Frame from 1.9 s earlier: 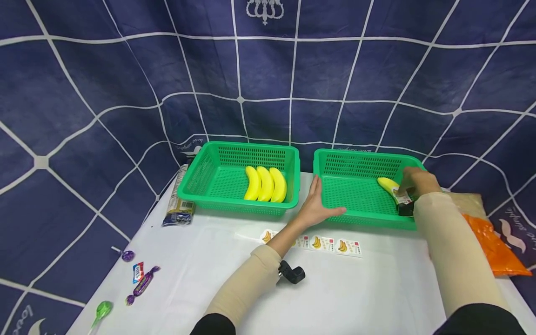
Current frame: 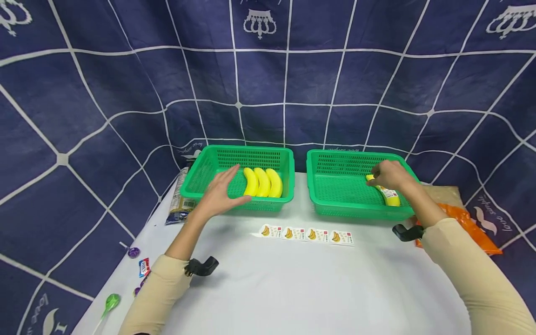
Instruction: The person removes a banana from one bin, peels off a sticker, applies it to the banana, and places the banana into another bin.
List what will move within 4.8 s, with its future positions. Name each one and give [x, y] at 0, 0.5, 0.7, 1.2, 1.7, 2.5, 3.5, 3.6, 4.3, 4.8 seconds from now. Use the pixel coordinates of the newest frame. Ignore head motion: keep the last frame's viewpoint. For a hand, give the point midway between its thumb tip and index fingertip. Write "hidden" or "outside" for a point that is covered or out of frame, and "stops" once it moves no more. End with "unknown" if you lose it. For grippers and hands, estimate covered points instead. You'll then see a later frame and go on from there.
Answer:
left hand: [241, 181] [192, 178] stops
right hand: [369, 180] [357, 184] [352, 185] [345, 185] [328, 183] [268, 167] [255, 169] [254, 170] [251, 172] [244, 181]

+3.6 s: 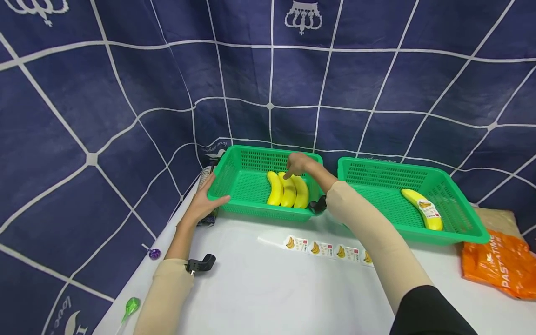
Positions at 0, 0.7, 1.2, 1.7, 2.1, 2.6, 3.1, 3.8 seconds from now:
yellow banana: [276, 188] [276, 188] [274, 189] [273, 189] [274, 186] [281, 176] [296, 172] [323, 199]
right hand: [282, 175] [278, 178] [269, 186] [267, 182] [270, 183] [277, 173] [293, 170] [320, 198]

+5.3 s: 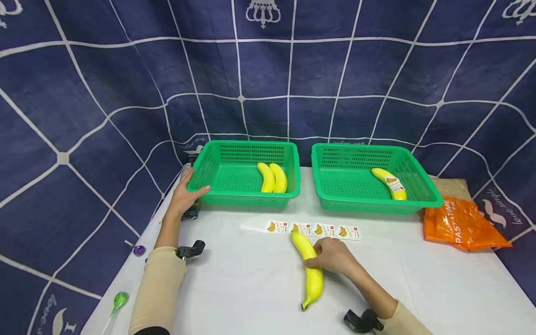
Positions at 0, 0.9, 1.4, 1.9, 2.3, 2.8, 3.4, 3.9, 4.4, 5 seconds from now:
left hand: [194, 176] [198, 184] [248, 228] [263, 238] stops
right hand: [307, 263] [308, 267] [308, 266] [307, 267] [307, 266] [308, 255] [288, 227] [274, 227] [269, 228] [270, 229]

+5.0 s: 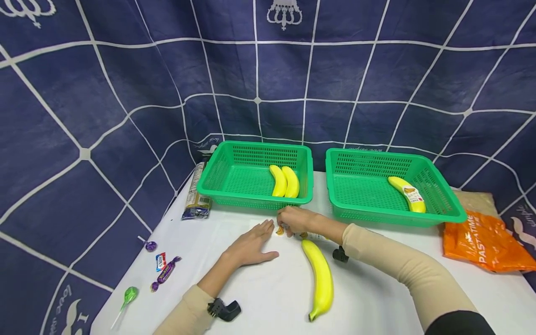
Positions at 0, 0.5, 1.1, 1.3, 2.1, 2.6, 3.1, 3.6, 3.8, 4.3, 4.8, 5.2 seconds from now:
white sticker with banana picture: [284, 231] [284, 230] [287, 230] [288, 229] [310, 230] [319, 232] [327, 243] [324, 267] stops
right hand: [281, 234] [279, 229] [284, 229] [286, 229] [309, 224] [323, 228] [332, 240] [329, 264] [328, 267] stops

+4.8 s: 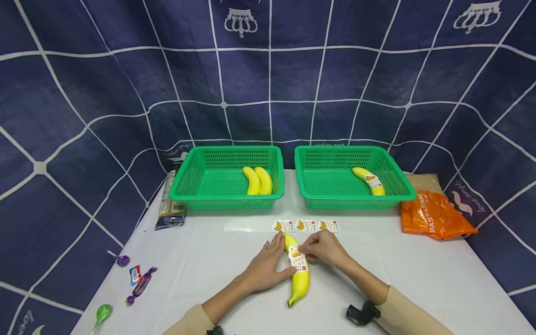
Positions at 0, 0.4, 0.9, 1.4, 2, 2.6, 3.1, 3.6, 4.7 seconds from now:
right hand: [299, 255] [299, 256] [301, 261] [300, 266] [299, 265] [299, 265] [299, 266] [300, 264] [295, 262]

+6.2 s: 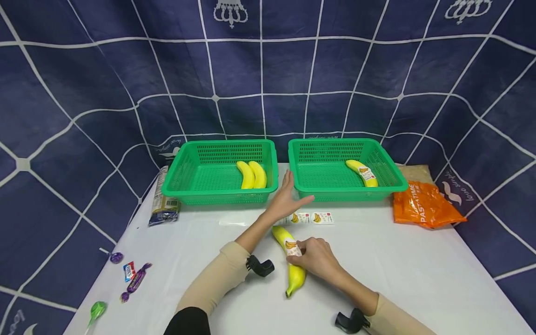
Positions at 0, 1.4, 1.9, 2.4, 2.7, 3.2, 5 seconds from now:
yellow banana: [295, 258] [317, 246] [347, 201] [358, 165] [357, 159] [352, 162] hidden
white sticker with banana picture: [293, 248] [313, 237] [342, 194] [355, 160] [353, 154] [349, 157] hidden
left hand: [299, 185] [302, 174] stops
right hand: [288, 257] [315, 248] [342, 201] [356, 166] [355, 161] [352, 160] unknown

